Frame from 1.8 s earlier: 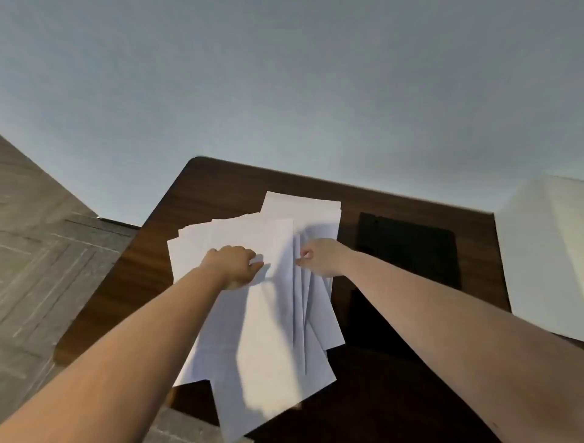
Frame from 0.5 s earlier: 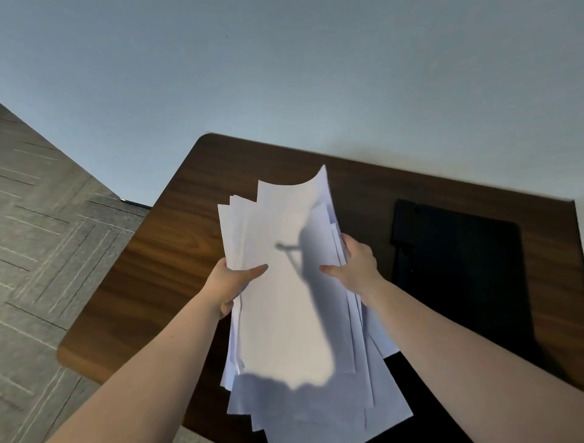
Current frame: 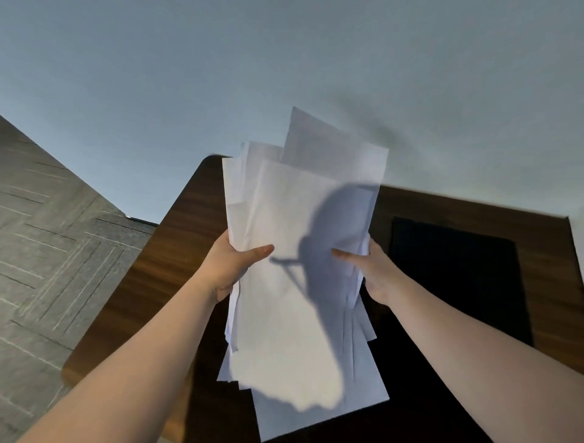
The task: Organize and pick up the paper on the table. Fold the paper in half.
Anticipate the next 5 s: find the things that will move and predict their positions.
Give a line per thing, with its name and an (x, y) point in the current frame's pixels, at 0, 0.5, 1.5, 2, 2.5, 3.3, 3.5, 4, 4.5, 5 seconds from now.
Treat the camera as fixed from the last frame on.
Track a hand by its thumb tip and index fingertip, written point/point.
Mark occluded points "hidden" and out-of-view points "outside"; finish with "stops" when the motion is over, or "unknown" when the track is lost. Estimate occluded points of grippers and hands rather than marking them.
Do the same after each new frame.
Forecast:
stack of white paper: (299, 279) (313, 129) (288, 186) (295, 218) (294, 209) (283, 193) (285, 185) (289, 199) (300, 221) (329, 287)
left hand: (274, 252)/(267, 229) (257, 178)/(247, 168) (258, 189)/(253, 175) (266, 217)/(264, 205) (258, 207)/(249, 189) (206, 132)/(228, 155) (258, 157)/(244, 157) (262, 197)/(252, 187) (273, 208)/(271, 208) (305, 262)/(305, 268)
right hand: (328, 250)/(341, 236) (350, 178)/(347, 164) (317, 177)/(321, 165) (321, 221)/(339, 194) (337, 205)/(334, 195) (309, 183)/(332, 146) (301, 175)/(319, 145) (316, 187)/(323, 169) (328, 197)/(325, 190) (350, 260)/(348, 256)

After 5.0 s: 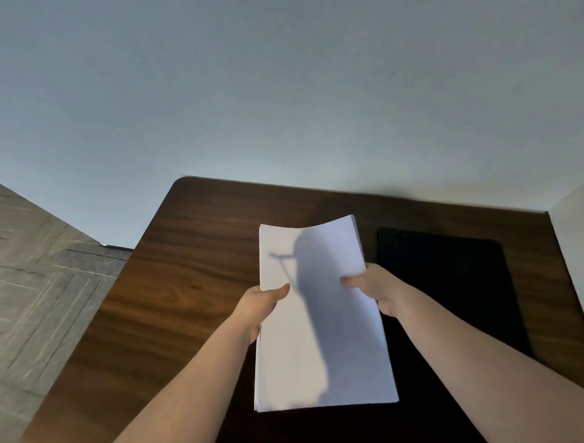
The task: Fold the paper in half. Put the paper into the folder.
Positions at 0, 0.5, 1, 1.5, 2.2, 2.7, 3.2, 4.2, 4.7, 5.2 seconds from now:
stack of white paper: (319, 312) (390, 294) (485, 322) (481, 315) (460, 314) (456, 314) (448, 310) (380, 282) (387, 283) (390, 290)
black clip folder: (449, 297) (449, 297) (449, 297) (425, 304) (342, 275) (339, 272) (337, 278) (293, 270) (293, 275) (309, 287)
left hand: (291, 288)/(292, 293) (325, 267)/(313, 259) (376, 293)/(360, 289) (376, 291)/(380, 264) (371, 270)/(349, 249) (376, 282)/(360, 252) (382, 275)/(371, 281) (218, 228)/(187, 197) (330, 258)/(299, 248) (329, 263)/(317, 270)
right hand: (338, 281)/(336, 275) (418, 268)/(418, 263) (519, 296)/(516, 288) (519, 292)/(516, 286) (492, 287)/(492, 284) (489, 285)/(490, 282) (480, 281)/(480, 277) (400, 249)/(404, 244) (413, 255)/(414, 250) (418, 262)/(416, 257)

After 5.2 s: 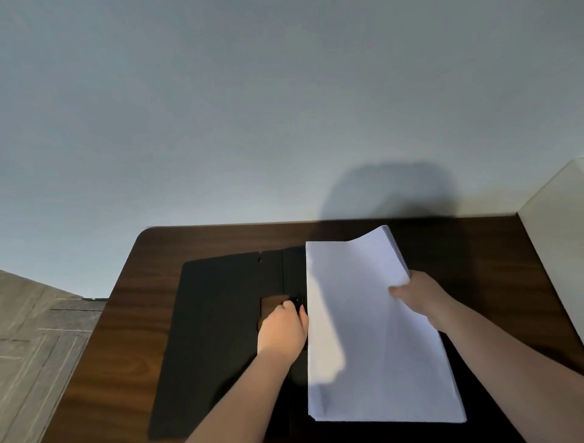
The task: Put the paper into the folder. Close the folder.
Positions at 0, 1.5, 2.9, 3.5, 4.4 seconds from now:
stack of white paper: (370, 324) (361, 332) stops
black clip folder: (285, 333) (281, 344) stops
left hand: (301, 304)/(291, 313) (302, 317)/(300, 309) (309, 348)/(310, 320) (310, 348)/(311, 320) (271, 312)/(256, 286)
right hand: (392, 290)/(391, 283) (379, 294)/(374, 286) (394, 299)/(395, 258) (310, 394)/(319, 342) (336, 364)/(340, 316)

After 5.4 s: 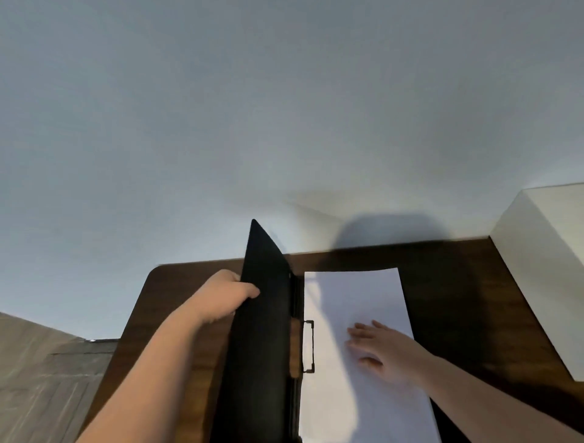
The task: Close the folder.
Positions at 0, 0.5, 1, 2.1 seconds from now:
stack of white paper: (360, 356) (360, 356) (360, 356) (410, 297)
black clip folder: (278, 356) (347, 355) (359, 355) (467, 307)
left hand: (255, 295)/(250, 310) (384, 280)/(364, 314) (321, 332)/(293, 321) (396, 312)/(390, 300)
right hand: (356, 355)/(341, 335) (398, 325)/(392, 310) (402, 329)/(401, 307) (400, 336)/(407, 297)

